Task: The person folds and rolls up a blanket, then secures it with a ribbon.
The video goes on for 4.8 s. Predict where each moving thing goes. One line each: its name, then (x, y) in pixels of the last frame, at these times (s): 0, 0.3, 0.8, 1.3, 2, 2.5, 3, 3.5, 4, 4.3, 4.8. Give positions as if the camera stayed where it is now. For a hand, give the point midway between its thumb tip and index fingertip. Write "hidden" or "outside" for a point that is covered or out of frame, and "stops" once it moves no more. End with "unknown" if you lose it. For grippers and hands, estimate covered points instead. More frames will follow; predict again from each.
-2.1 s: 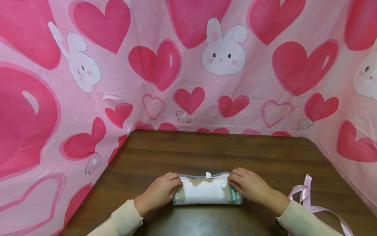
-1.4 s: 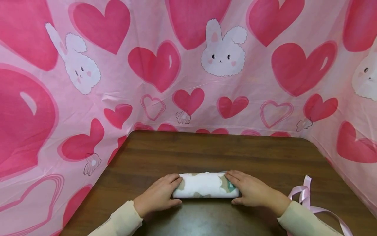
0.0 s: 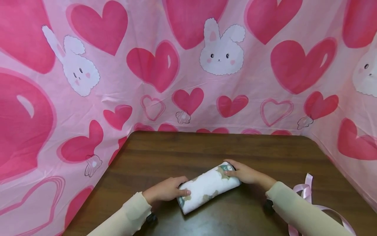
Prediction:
rolled white bear-print blanket: (208, 187) (207, 189) (208, 193) (211, 194) (212, 195) (214, 195) (216, 196) (216, 197) (220, 200) (230, 196) (230, 196)
left hand: (190, 191) (190, 200) (190, 209) (196, 215) (199, 219) (202, 221) (205, 221) (205, 222) (202, 210) (205, 198) (220, 183)
right hand: (225, 168) (227, 169) (226, 170) (224, 168) (222, 164) (219, 163) (218, 162) (218, 162) (222, 162) (231, 165) (257, 164)

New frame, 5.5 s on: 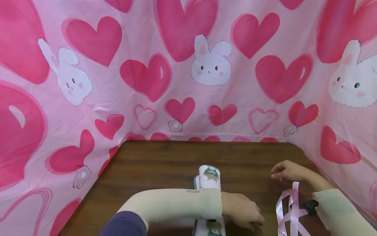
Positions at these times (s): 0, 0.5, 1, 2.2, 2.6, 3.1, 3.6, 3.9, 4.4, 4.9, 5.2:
pink satin ribbon: (293, 213) (293, 213) (292, 216) (263, 187) (253, 180) (240, 170) (236, 171) (235, 171) (233, 168) (233, 171) (232, 173)
right hand: (274, 178) (291, 187) (295, 185) (288, 163) (289, 161) (291, 163) (282, 168) (273, 181) (271, 174) (272, 172) (274, 171)

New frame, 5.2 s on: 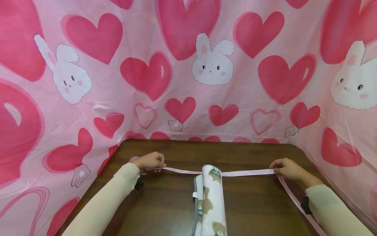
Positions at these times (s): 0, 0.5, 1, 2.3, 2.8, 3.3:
pink satin ribbon: (232, 174) (226, 162) (223, 166) stops
left hand: (163, 168) (151, 153) (142, 155) (146, 160) (147, 166) (149, 163)
right hand: (275, 172) (284, 169) (295, 161) (293, 167) (278, 173) (277, 170)

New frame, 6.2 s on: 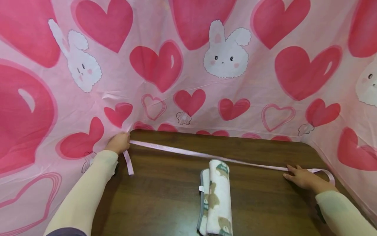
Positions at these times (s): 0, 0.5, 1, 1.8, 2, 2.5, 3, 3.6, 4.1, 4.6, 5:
pink satin ribbon: (226, 160) (231, 165) (231, 165) (232, 165) (233, 165) (236, 169) stops
left hand: (125, 143) (129, 155) (142, 154) (146, 156) (159, 160) (161, 163) (170, 165) (196, 189) (204, 198) (216, 205) (216, 204)

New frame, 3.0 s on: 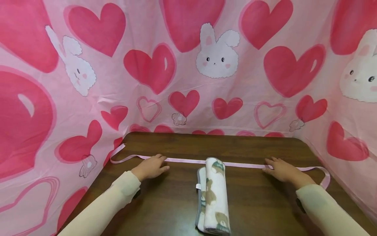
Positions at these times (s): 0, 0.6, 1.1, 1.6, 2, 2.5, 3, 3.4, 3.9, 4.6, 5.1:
rolled white bear-print blanket: (214, 195) (214, 195) (214, 195) (214, 195) (213, 196) (213, 195) (215, 194) (216, 190) (218, 181) (216, 168) (215, 164)
left hand: (167, 165) (192, 187) (201, 195) (212, 201) (212, 200) (213, 199) (209, 195) (210, 195) (211, 200) (209, 184) (210, 179)
right hand: (265, 166) (241, 161) (224, 161) (219, 169) (218, 168) (214, 161) (216, 158) (216, 155) (217, 149) (214, 140) (211, 138)

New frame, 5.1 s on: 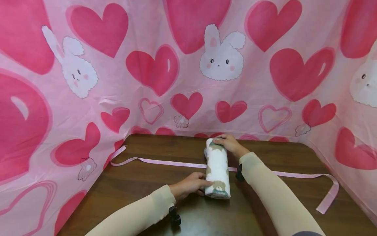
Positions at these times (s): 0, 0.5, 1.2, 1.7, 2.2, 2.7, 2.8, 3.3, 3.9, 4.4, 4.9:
rolled white bear-print blanket: (217, 168) (216, 170) (217, 173) (217, 178) (219, 183) stops
pink satin ribbon: (230, 169) (230, 169) (230, 169) (230, 169) (230, 169) (230, 169) (230, 169) (230, 169) (230, 169) (230, 169) (237, 193)
left hand: (212, 185) (211, 184) (210, 186) (211, 193) (212, 199) (211, 199) (210, 197) (195, 180) (182, 173) (180, 169) (179, 171)
right hand: (214, 141) (214, 142) (216, 149) (217, 153) (217, 156) (221, 153) (225, 153) (246, 158) (256, 165) (261, 172) (265, 179)

